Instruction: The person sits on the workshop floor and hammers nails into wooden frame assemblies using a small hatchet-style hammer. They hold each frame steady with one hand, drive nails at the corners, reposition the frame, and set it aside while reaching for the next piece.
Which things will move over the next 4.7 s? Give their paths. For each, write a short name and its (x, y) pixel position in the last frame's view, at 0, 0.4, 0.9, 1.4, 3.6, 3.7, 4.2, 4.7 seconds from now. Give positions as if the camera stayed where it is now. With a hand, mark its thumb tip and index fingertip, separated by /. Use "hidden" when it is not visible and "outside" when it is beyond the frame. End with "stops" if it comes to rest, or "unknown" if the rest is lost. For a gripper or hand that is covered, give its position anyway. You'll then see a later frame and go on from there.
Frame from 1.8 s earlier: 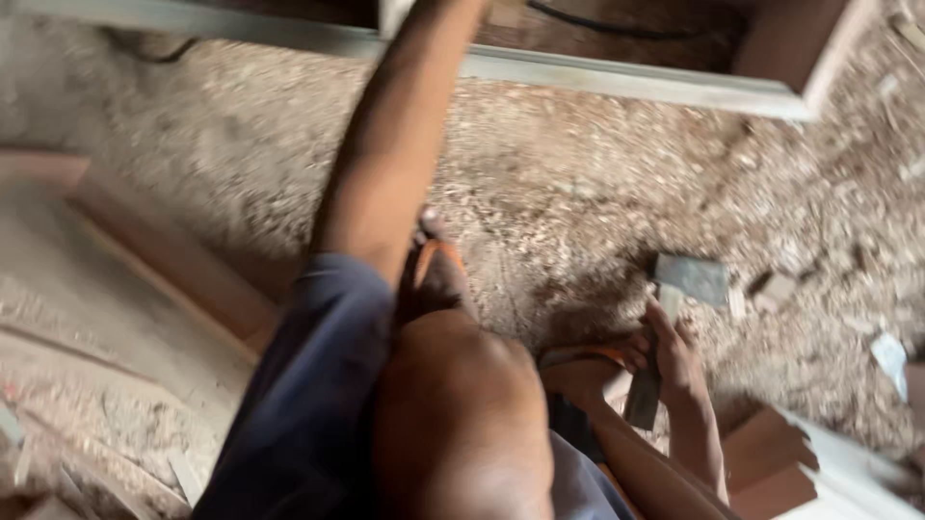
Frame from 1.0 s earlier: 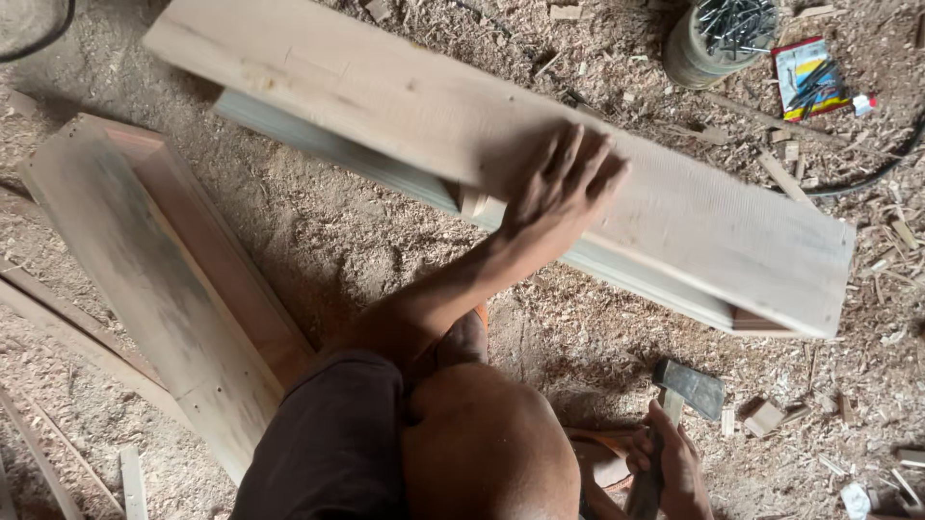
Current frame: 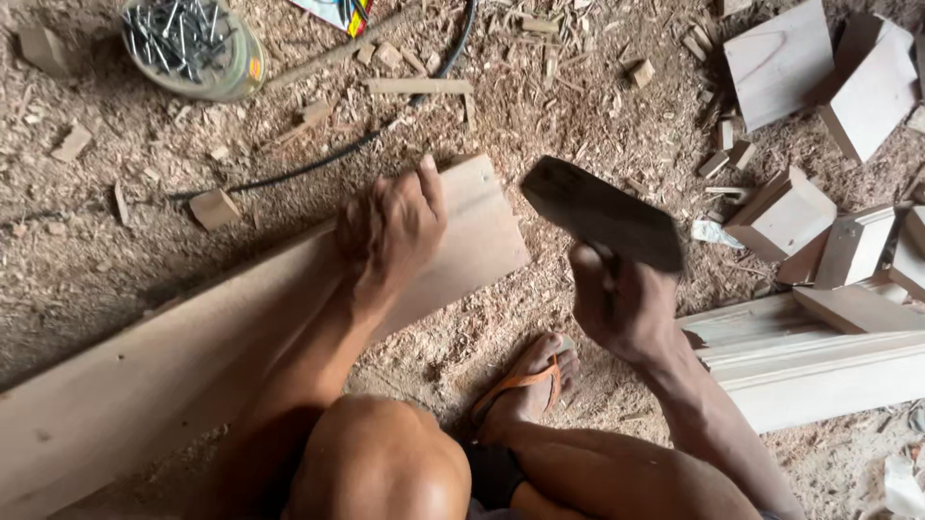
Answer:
hatchet-style hammer: (604, 238) (536, 211) (537, 225) (574, 314) (551, 356) (550, 356) (547, 348) (549, 347)
long wooden box frame: (210, 361) (178, 356) (171, 360) (169, 356) (179, 348) (190, 376) (200, 371) (188, 330)
left hand: (429, 162)/(423, 203) (425, 167)/(423, 207) (426, 167)/(420, 198) (427, 169)/(418, 224) (414, 158)/(402, 158) (427, 177)/(417, 167) (258, 326)/(204, 320) (268, 358)/(213, 362)
right hand: (585, 252)/(584, 240) (545, 218)/(554, 204) (538, 235)/(548, 222) (562, 308)/(575, 288) (534, 348)/(535, 367) (535, 349)/(535, 367) (530, 346)/(534, 363) (532, 344)/(535, 358)

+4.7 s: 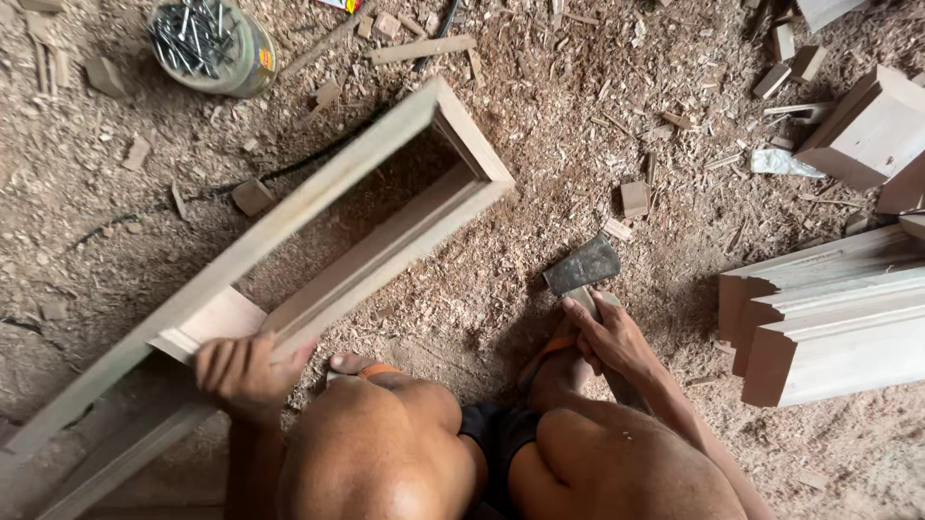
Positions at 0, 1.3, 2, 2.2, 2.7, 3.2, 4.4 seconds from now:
hatchet-style hammer: (590, 303) (583, 290) (562, 67) (492, 86) (515, 63) (477, 96) (502, 107)
long wooden box frame: (238, 303) (229, 292) (293, 241) (276, 246) (284, 239) (285, 238) (237, 289)
left hand: (311, 328)/(263, 332) (378, 150)/(342, 101) (368, 152)/(322, 140) (366, 152)/(324, 140) (366, 157)/(322, 146) (361, 152)/(317, 143) (383, 135)/(340, 102)
right hand: (569, 301)/(577, 318) (565, 289)/(574, 314) (558, 67)/(528, 111) (506, 72)/(493, 118) (508, 76)/(494, 112) (482, 88)/(477, 128) (479, 114)/(477, 116)

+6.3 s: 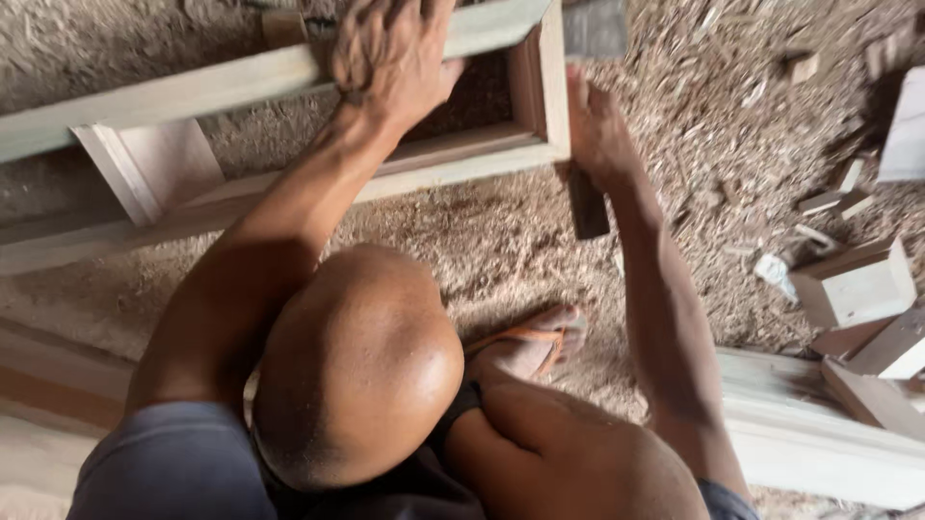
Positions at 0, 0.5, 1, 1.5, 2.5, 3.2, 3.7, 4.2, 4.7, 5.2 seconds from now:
hatchet-style hammer: (585, 87) (600, 88) (606, 232) (609, 275) (594, 260) (644, 293) (634, 304) stops
long wooden box frame: (217, 144) (222, 140) (206, 125) (169, 122) (341, 144) hidden hidden (270, 157) (269, 160) (297, 150)
thin wooden strip: outside outside outside outside outside outside outside outside (530, 117) (527, 119)
left hand: (452, 56)/outside (448, 56)/outside (228, 119)/(200, 34) (118, 181)/(93, 128) (416, 309)/(421, 264) unknown
right hand: (597, 60)/(574, 90) (597, 91)/(574, 126) (581, 228)/(581, 245) (589, 275)/(588, 292) (564, 267)/(568, 272) (616, 280)/(604, 304) (602, 97)/(610, 76) (567, 9)/outside (527, 162)/(531, 156) (525, 170)/(544, 152)

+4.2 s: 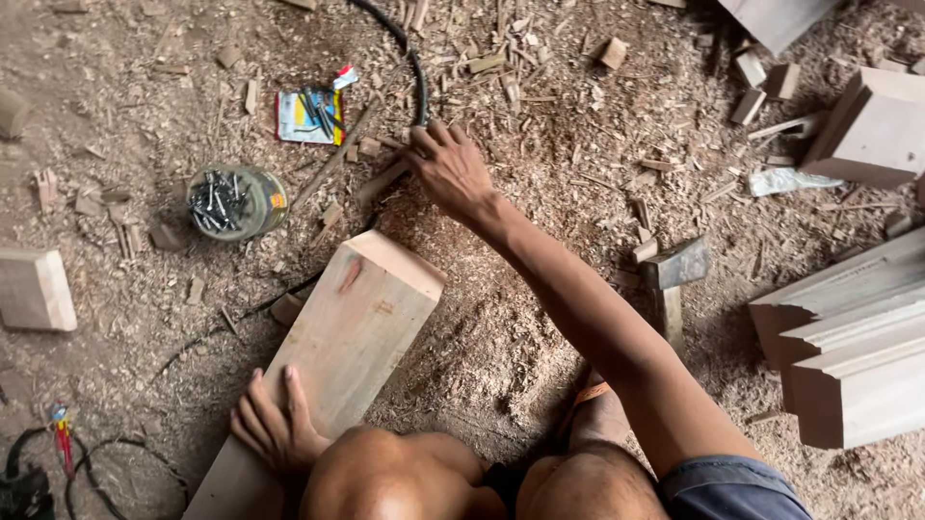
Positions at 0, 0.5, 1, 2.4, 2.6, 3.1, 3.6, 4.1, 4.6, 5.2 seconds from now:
hatchet-style hammer: (671, 289) (671, 289) (671, 289) (671, 288) (671, 288) (673, 286) (674, 288) (674, 288) (673, 280) (634, 279)
long wooden box frame: (311, 390) (307, 395) (322, 374) (324, 403) stops
thin wooden strip: (387, 176) (456, 233) (456, 235) hidden hidden hidden hidden hidden hidden hidden
small metal nail: hidden hidden hidden hidden hidden (217, 208) (213, 199) (302, 214) (288, 237) (439, 199)
left hand: (317, 388)/(301, 362) (322, 392)/(302, 361) (365, 420)/(337, 370) (234, 216)/(235, 200) (230, 216)/(236, 197) (210, 220)/(216, 203) (204, 204)/(208, 195) (300, 218)/(299, 205) (286, 237)/(284, 226) (432, 199)/(432, 200)
right hand: (421, 159)/(402, 143) (479, 261)/(483, 252) (487, 264)/(491, 242) (656, 320)/(691, 318) (654, 324)/(689, 323) (651, 319)/(679, 321) (652, 319)/(680, 322) (653, 315)/(679, 316) (651, 310)/(677, 308) (591, 303)/(609, 283)

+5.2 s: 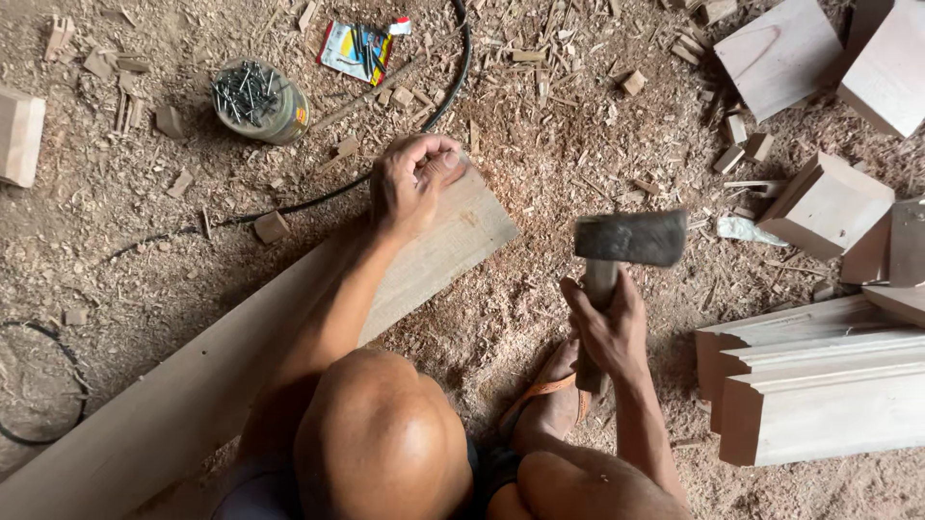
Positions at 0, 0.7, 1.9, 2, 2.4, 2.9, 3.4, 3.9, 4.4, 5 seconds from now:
hatchet-style hammer: (610, 274) (507, 152) (643, 204) (507, 165) (508, 165) (516, 230) (513, 232) (511, 236) stops
left hand: (454, 153)/(452, 156) (462, 153)/(460, 149) (407, 147)/(393, 99) (410, 147)/(398, 99) (406, 149)/(403, 108) (301, 117)/(300, 115) (294, 76)/(283, 70) (298, 83)/(283, 58) (260, 58)/(259, 49) (260, 59)/(264, 53)
right hand: (569, 285)/(587, 275) (506, 186)/(528, 186) (612, 163)/(599, 167) (523, 195)/(541, 199) (517, 205)/(539, 204) (512, 257)/(536, 263) (513, 260)/(538, 267) (510, 264)/(533, 267) stops

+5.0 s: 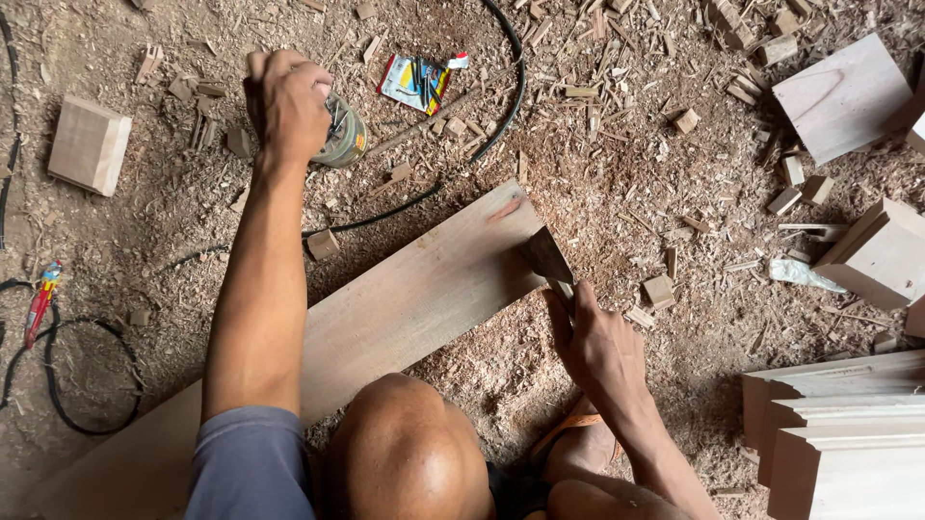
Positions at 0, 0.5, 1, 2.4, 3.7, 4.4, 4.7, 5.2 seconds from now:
hatchet-style hammer: (554, 272) (554, 275) (606, 288) (621, 317) (652, 359) (650, 326) (804, 360) (671, 303)
long wooden box frame: (303, 361) (303, 361) (303, 361) (303, 361) (283, 310) (295, 362) (291, 368) (297, 376)
left hand: (327, 90)/(332, 85) (331, 103)/(325, 105) (526, 258)/(533, 252) (556, 261)/(558, 259) (396, 234)/(417, 175) (455, 300)/(457, 243) (484, 314)/(458, 241) (495, 312)/(465, 241)
right hand: (552, 302)/(573, 305) (551, 300)/(573, 306) (589, 305)/(582, 320) (601, 320)/(610, 301) (630, 367)/(634, 369) (624, 340)/(630, 338) (699, 358)/(700, 355) (624, 322)/(630, 337)

